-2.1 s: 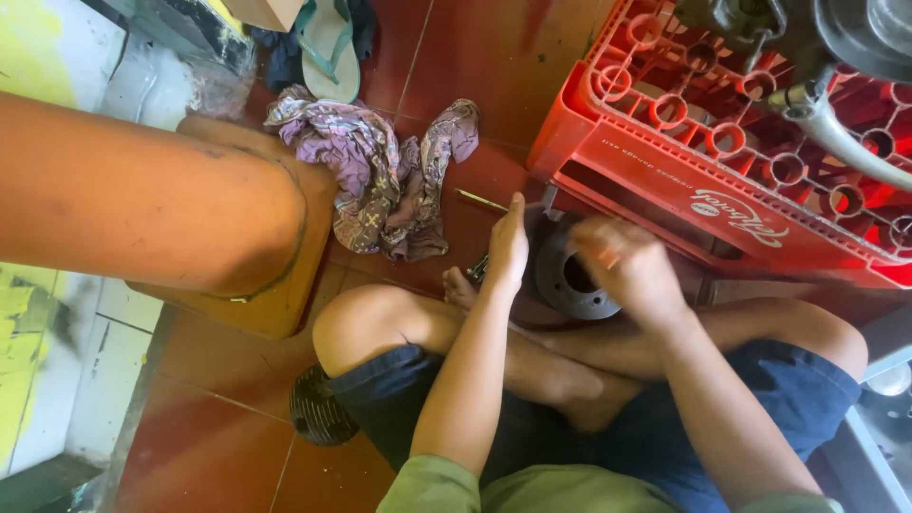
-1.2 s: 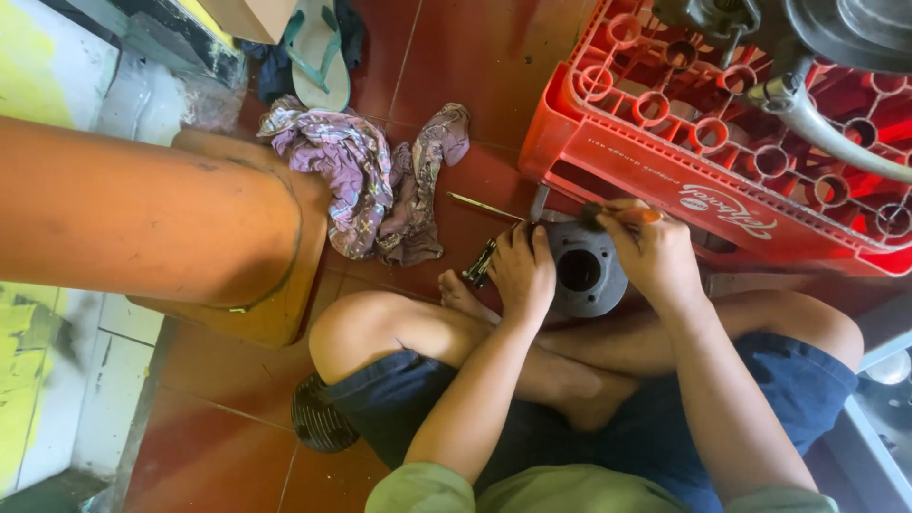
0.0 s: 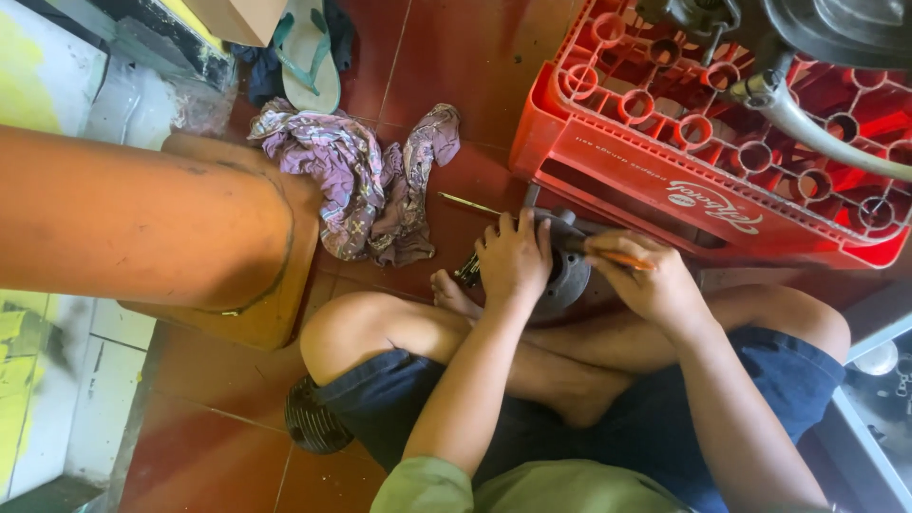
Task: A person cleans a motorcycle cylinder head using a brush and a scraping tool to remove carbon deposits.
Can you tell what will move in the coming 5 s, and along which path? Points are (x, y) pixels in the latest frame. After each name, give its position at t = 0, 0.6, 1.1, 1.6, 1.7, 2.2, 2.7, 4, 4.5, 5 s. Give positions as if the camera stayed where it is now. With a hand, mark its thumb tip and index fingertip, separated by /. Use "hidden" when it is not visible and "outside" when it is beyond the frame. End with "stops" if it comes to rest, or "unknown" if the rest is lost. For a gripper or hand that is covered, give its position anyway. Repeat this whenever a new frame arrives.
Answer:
orange-handled brush: (604, 254) (621, 253) (597, 282) (615, 259) (587, 293) (634, 246) (594, 295) (620, 276) (604, 293) (647, 257)
left hand: (548, 224)/(528, 212) (546, 218)/(531, 203) (550, 217)/(530, 195) (555, 226)/(529, 199) (551, 230)/(518, 203) (540, 250)/(527, 198) (529, 259)/(510, 213) (531, 259)/(504, 224) (528, 259)/(510, 207) (535, 262)/(507, 205)
right hand: (592, 265)/(588, 249) (594, 263)/(599, 260) (574, 299)/(580, 299) (594, 267)/(598, 263) (564, 308)/(569, 307) (610, 248)/(613, 236) (573, 300)/(575, 299) (587, 281)/(596, 283) (580, 303)/(590, 310) (620, 260)/(625, 264)

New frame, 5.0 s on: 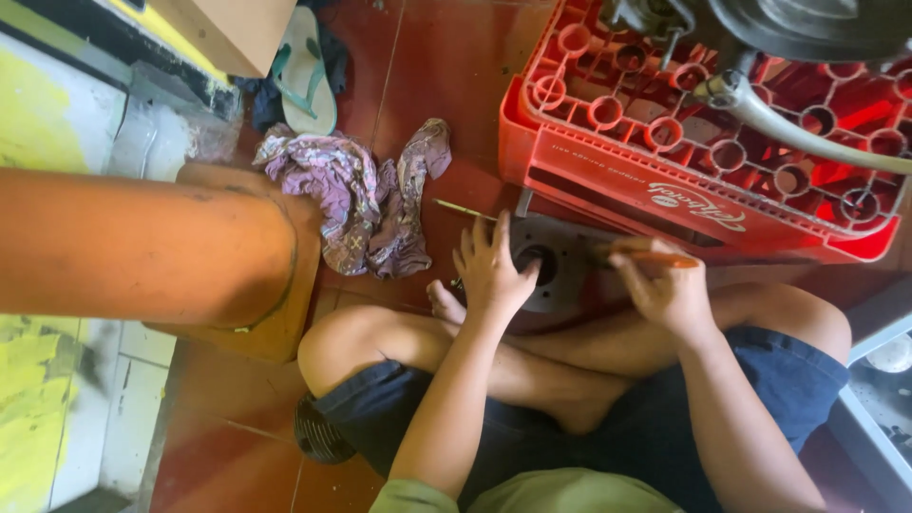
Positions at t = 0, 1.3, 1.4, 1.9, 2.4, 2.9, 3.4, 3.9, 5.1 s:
orange-handled brush: (643, 256) (617, 276) (595, 291) (612, 279) (601, 276) (595, 283) (629, 257) (619, 263) (619, 281)
left hand: (537, 265)/(506, 210) (518, 272)/(487, 246) (517, 273)/(489, 243) (518, 272)/(496, 234) (531, 265)/(494, 224) (522, 273)/(491, 235) (529, 263)/(494, 226) (537, 266)/(504, 225) (529, 275)/(519, 229)
right hand: (615, 260)/(622, 264) (579, 280)/(593, 284) (572, 299)/(580, 300) (582, 283)/(593, 290) (575, 288)/(586, 291) (574, 294)/(575, 292) (600, 261)/(607, 265) (590, 273)/(605, 280) (589, 293)/(596, 298)

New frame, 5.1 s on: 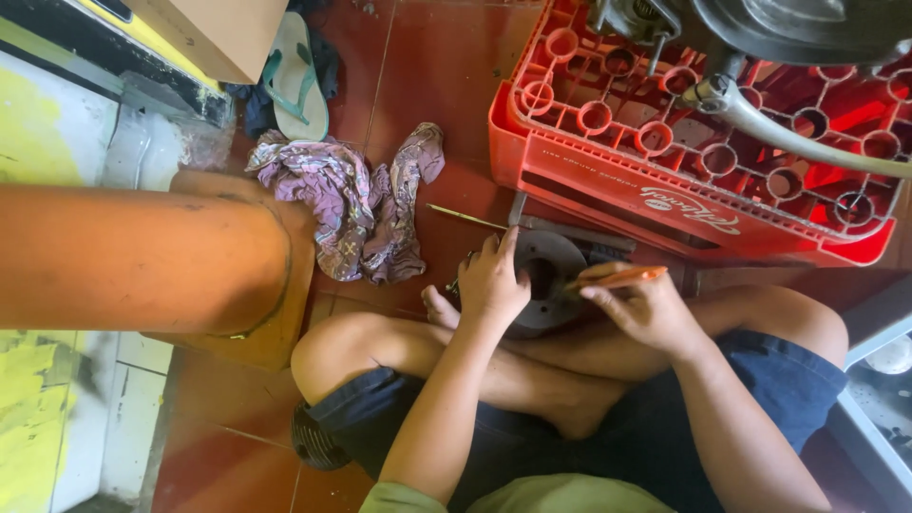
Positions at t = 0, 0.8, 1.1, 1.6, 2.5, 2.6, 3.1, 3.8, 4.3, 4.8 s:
dark finned motorcycle cylinder: (542, 279) (536, 285) (533, 286) (528, 287) (523, 282) (521, 280) (525, 281) (529, 298) (549, 287) (556, 280)
orange-handled brush: (613, 279) (625, 268) (615, 271) (609, 261) (608, 261) (613, 268) (633, 238) (638, 248) (653, 259) (662, 257)
left hand: (524, 274)/(513, 228) (512, 279)/(500, 227) (505, 283)/(496, 234) (509, 277)/(482, 223) (504, 269)/(484, 227) (502, 275)/(479, 235) (491, 271)/(491, 236) (501, 283)/(515, 247) (505, 277)/(522, 242) (506, 271)/(529, 231)
right hand: (582, 293)/(590, 297) (588, 279)/(598, 293) (575, 289)/(582, 294) (585, 267)/(586, 257) (582, 264)/(584, 254) (572, 285)/(576, 286) (608, 238)/(612, 241) (603, 225)/(605, 223) (609, 255)/(606, 246) (618, 254)/(610, 250)

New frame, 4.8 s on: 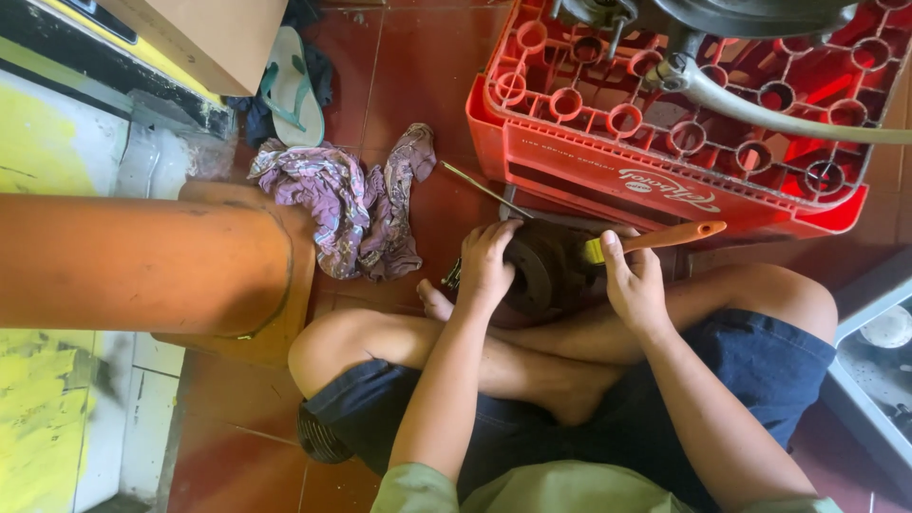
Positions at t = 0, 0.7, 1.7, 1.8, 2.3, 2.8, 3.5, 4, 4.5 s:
dark finned motorcycle cylinder: (549, 268) (542, 269) (541, 270) (541, 270) (527, 272) (525, 282) (545, 277) stops
orange-handled brush: (650, 239) (621, 238) (607, 243) (604, 245) (591, 266) (646, 238) (580, 330) (592, 333) (587, 333)
left hand: (503, 263)/(521, 222) (503, 248)/(532, 222) (530, 254)/(494, 245) (529, 254)/(494, 238) (503, 234)/(495, 224) (522, 261)/(510, 223) (544, 254)/(530, 248) (546, 260)/(529, 245) (541, 250)/(530, 249)
right hand: (606, 239)/(599, 236) (584, 246)/(587, 272) (579, 254)/(574, 270) (578, 258)/(570, 267) (563, 273)/(549, 273) (609, 242)/(601, 247) (544, 321)/(540, 302) (592, 356)/(561, 292) (550, 330)/(545, 319)

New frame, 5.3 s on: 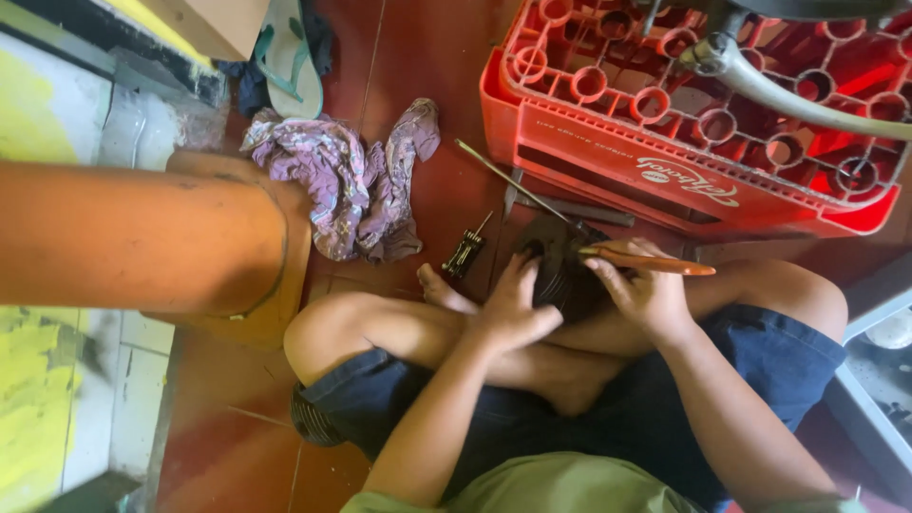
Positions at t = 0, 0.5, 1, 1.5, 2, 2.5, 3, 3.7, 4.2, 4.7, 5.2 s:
dark finned motorcycle cylinder: (561, 269) (549, 261) (546, 267) (541, 260) (543, 269) (536, 266) (527, 256) (516, 251) (529, 266) stops
orange-handled brush: (638, 261) (598, 294) (633, 258) (590, 303) (623, 273) (608, 249) (588, 235) (615, 238) (560, 215) (559, 233) (564, 271)
left hand: (560, 315)/(544, 260) (561, 321)/(539, 260) (535, 323)/(523, 262) (559, 294)/(534, 262) (551, 305)/(519, 230) (564, 288)/(481, 222) (550, 251)/(478, 214) (528, 233)/(467, 213) (503, 237)/(500, 209) (511, 231)/(519, 205) (514, 221)/(516, 199)
right hand: (588, 268)/(596, 253) (555, 296)/(562, 281) (589, 253)/(597, 238) (552, 305)/(556, 290) (576, 271)/(583, 255) (565, 245)/(571, 226) (553, 231)/(562, 214) (572, 237)/(580, 234) (534, 235)/(538, 219) (542, 247)/(549, 223) (534, 268)/(538, 259)

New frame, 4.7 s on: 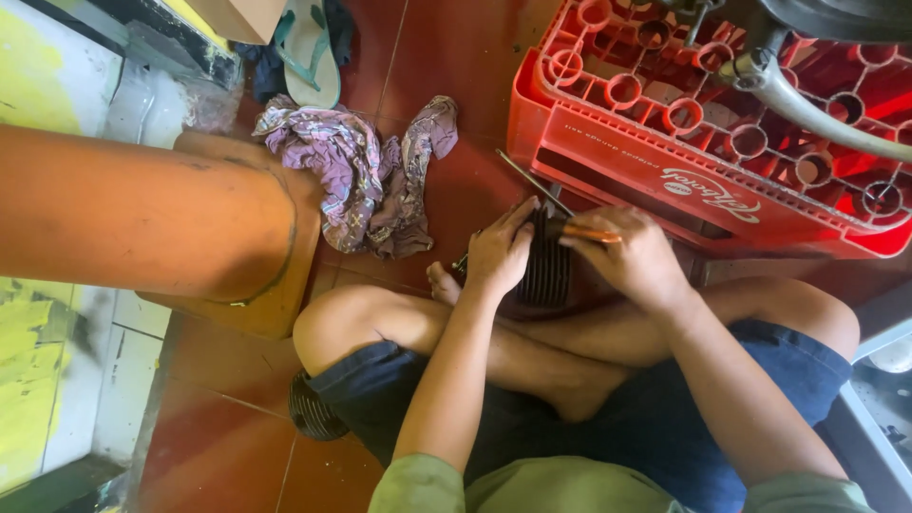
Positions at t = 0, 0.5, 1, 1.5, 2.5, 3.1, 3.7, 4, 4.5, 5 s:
orange-handled brush: (584, 234) (588, 273) (564, 294) (582, 215) (594, 199) (578, 212) (563, 267) (586, 240) (556, 257) (581, 201)
left hand: (529, 228)/(537, 203) (532, 218)/(535, 197) (533, 220)/(533, 206) (527, 223)/(531, 201) (539, 222)/(538, 232) (534, 239)/(540, 229) (541, 237)/(547, 226) (541, 230)/(546, 218) (537, 240)/(549, 220) (532, 233)/(534, 223)
right hand: (567, 247)/(575, 223) (557, 267)/(562, 259) (542, 308)/(549, 299) (549, 239)/(567, 227) (571, 214)/(578, 212) (555, 237)/(570, 224) (546, 283)/(549, 264) (565, 255)/(567, 243) (542, 289)/(545, 275) (556, 226)/(561, 218)

